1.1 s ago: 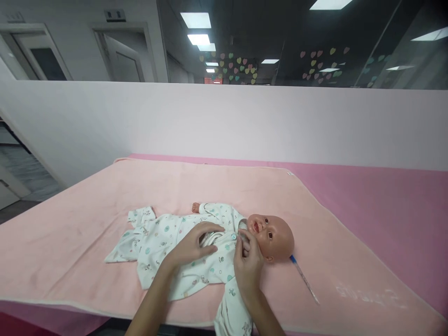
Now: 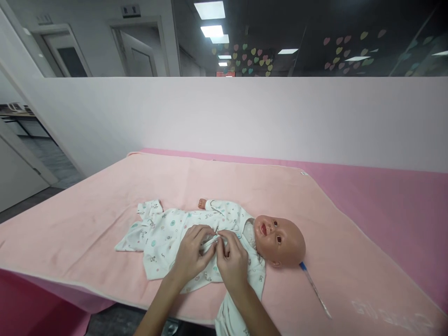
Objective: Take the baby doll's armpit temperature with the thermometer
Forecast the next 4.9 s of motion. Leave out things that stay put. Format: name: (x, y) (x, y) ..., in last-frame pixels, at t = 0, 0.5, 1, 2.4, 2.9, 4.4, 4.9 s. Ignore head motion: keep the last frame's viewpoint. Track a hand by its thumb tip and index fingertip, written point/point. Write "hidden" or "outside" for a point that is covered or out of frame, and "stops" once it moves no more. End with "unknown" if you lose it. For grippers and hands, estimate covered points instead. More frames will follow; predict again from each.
white patterned baby onesie: (203, 243) (203, 242) (203, 244) (200, 248) (200, 248) (196, 253) (193, 256)
left hand: (215, 243)/(218, 238) (215, 242)/(218, 238) (212, 244)/(212, 244) (190, 251)/(196, 244) (196, 249)/(199, 242) (195, 257)/(199, 252) (194, 260)/(199, 251)
right hand: (224, 240)/(216, 235) (224, 241)/(215, 237) (225, 240)/(216, 238) (207, 246)/(203, 246) (208, 244)/(204, 244) (208, 249)/(203, 248) (205, 254)/(203, 252)

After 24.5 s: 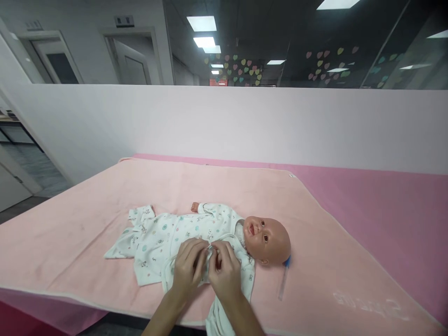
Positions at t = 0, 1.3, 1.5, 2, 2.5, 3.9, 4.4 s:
left hand: (205, 252)/(211, 249) (208, 243)/(211, 244) (207, 244)/(212, 246) (189, 256)/(196, 248) (187, 254)/(192, 258) (188, 255)/(193, 257) (188, 255)/(193, 261)
right hand: (216, 251)/(208, 248) (214, 249)/(212, 243) (213, 249)/(213, 241) (218, 248)/(217, 247) (195, 262)/(189, 256) (194, 259)/(195, 261) (194, 260)/(194, 252)

